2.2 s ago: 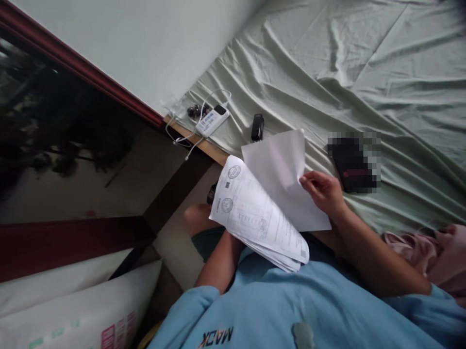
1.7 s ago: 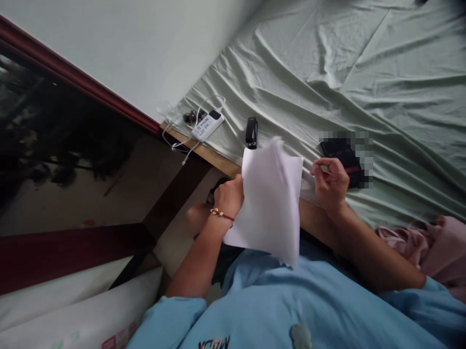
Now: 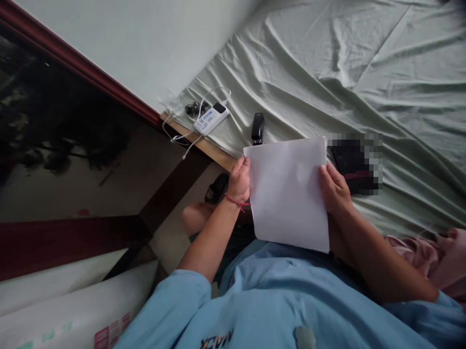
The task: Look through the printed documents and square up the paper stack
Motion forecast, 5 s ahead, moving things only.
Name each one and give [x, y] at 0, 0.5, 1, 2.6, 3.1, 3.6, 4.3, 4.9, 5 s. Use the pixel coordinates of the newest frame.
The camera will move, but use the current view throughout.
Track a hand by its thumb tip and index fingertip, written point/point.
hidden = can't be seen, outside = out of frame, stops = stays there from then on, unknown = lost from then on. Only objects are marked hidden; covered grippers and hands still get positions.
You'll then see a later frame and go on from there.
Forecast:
left hand: [250, 155]/[253, 153] [257, 156]/[257, 159] [259, 152]/[257, 151] [259, 148]/[258, 149] unknown

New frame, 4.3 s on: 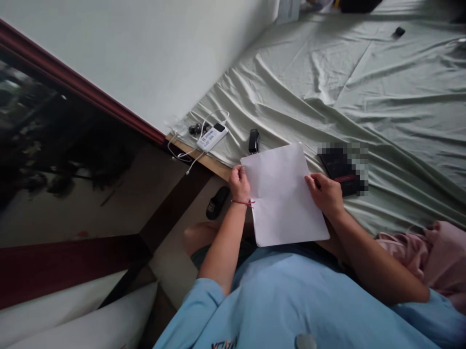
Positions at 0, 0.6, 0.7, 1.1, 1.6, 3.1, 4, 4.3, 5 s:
left hand: [242, 166]/[244, 168] [241, 166]/[243, 168] [241, 166]/[245, 168] [247, 166]/[248, 177] stops

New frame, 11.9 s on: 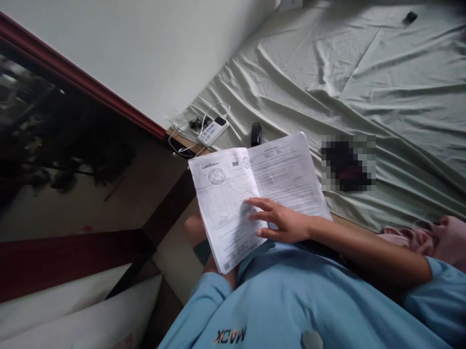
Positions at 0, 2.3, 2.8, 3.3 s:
stack of white printed documents: [256, 194] [268, 190] [271, 191] [279, 187]
right hand: [257, 234]/[248, 220] [315, 190]/[309, 176] [315, 190]/[308, 178] [315, 190]/[307, 184]

